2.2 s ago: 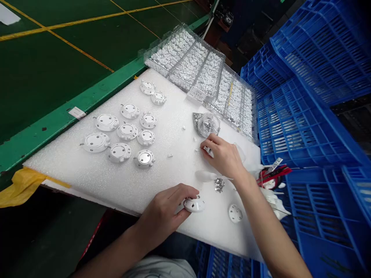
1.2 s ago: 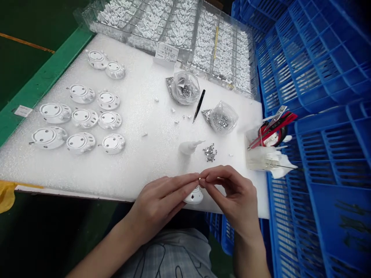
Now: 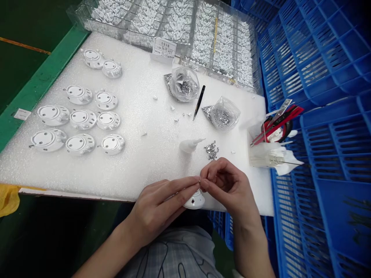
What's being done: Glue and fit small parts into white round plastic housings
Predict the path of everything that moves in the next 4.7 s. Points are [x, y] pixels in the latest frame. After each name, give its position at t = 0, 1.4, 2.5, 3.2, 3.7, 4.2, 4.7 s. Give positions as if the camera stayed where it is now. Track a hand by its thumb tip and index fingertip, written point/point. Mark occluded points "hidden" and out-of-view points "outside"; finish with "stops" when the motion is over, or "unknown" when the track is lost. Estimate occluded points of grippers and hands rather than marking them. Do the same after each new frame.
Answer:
white round plastic housing: [195, 199] [190, 191] [190, 190] [191, 190] [188, 194] [195, 202] [197, 199]
long thin metal needle: [289, 163] [277, 183] hidden [287, 163] stops
left hand: [187, 197]/[203, 186] [192, 191]/[203, 182] [189, 189]/[204, 182] [194, 193]/[205, 182] [196, 194]/[202, 186] [195, 202]/[209, 189] [191, 198]/[213, 187]
right hand: [199, 180]/[209, 182] [344, 183]/[300, 184] unknown

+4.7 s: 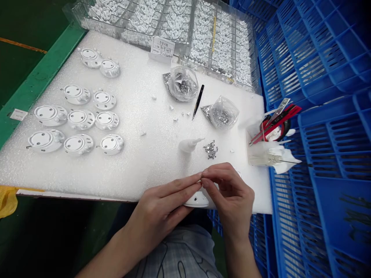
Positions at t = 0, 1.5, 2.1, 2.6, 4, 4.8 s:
white round plastic housing: [197, 198] [185, 187] [185, 188] [187, 190] [185, 192] [185, 193]
tiny silver metal pin: [201, 181] [201, 183] [195, 185] [195, 182] [194, 187] [194, 189]
left hand: [191, 197]/[212, 186] [180, 182]/[187, 184] [184, 186]/[188, 186] [181, 188]/[188, 187] [178, 192]/[186, 190] [180, 192]/[186, 191]
right hand: [202, 177]/[201, 177] [199, 182]/[200, 182] [194, 186]/[196, 187] [194, 188]/[195, 190] [194, 191]/[194, 192] [192, 192]/[195, 195]

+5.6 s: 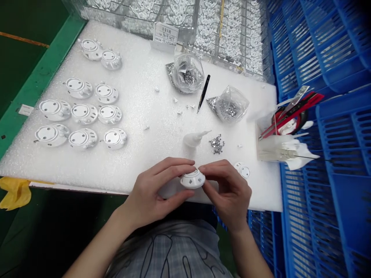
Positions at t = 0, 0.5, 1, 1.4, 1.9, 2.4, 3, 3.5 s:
white round plastic housing: [192, 179] [195, 181] [189, 177] [189, 178] [190, 174] [189, 174] [186, 173] [187, 177]
left hand: [190, 186]/[197, 174] [197, 193]/[202, 169] [192, 184]/[197, 166] [193, 186]/[198, 165] [192, 188]/[194, 162] [197, 189]/[190, 163] [193, 185]/[189, 165] [192, 192]/[195, 167]
right hand: [198, 179]/[199, 173] [199, 176]/[199, 170] [200, 178]/[201, 177] [200, 178]/[199, 180] [209, 173]/[207, 173] [197, 180]/[206, 181] [193, 180]/[202, 180] [195, 181]/[202, 181]

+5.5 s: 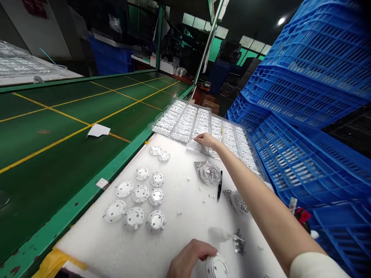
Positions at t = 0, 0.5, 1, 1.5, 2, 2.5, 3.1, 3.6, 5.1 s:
white round plastic housing: hidden [218, 271] [218, 269] [222, 269] [224, 272] outside outside outside outside
small white plastic piece: hidden hidden [288, 252] [239, 270] [240, 273] outside hidden hidden outside
right hand: [192, 140]/[193, 140] [196, 130]/[197, 131] [275, 262]/[270, 248] [239, 273]/[232, 260] [246, 277]/[241, 274] outside outside outside/[235, 276] outside

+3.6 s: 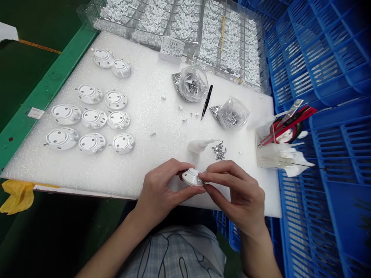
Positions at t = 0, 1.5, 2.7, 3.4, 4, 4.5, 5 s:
white round plastic housing: [192, 178] [198, 187] [198, 189] [196, 194] [197, 201] [196, 205] [194, 212]
small white plastic piece: hidden [199, 180] [198, 182] [196, 187] [196, 190] [194, 194] [193, 201]
left hand: [208, 183]/[193, 173] [198, 196]/[205, 176] [196, 195]/[208, 175] [198, 205]/[207, 188] [198, 190]/[200, 193] [193, 194]/[197, 199] [192, 202]/[197, 207]
right hand: [202, 184]/[197, 176] [203, 182]/[204, 182] [200, 185]/[202, 180] [200, 190]/[198, 188] [199, 194]/[203, 194] [197, 197]/[200, 197] [195, 203]/[195, 203]

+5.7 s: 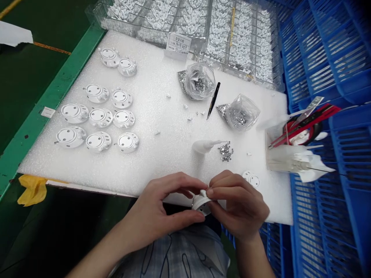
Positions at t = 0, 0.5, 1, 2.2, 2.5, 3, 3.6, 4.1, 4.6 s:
white round plastic housing: [201, 203] [195, 200] [195, 198] [198, 200] [201, 199] [199, 198] [198, 198] [197, 197] [198, 202]
small white plastic piece: [203, 192] [195, 189] [197, 193] [200, 192] [202, 192] [201, 192] [199, 190] [198, 191] [200, 197]
left hand: [209, 217]/[211, 194] [201, 206]/[206, 190] [198, 210]/[212, 187] [199, 208]/[209, 190] [200, 209]/[211, 189] [200, 209]/[209, 189] [198, 204]/[207, 188] [195, 203]/[207, 189] [200, 211]/[209, 197]
right hand: [205, 197]/[205, 198] [198, 194]/[198, 194] [199, 195]/[201, 194] [204, 195]/[202, 197] [204, 195]/[209, 192] [203, 195]/[206, 194] [203, 193]/[202, 193] [201, 194]/[200, 194] [200, 199]/[203, 199]

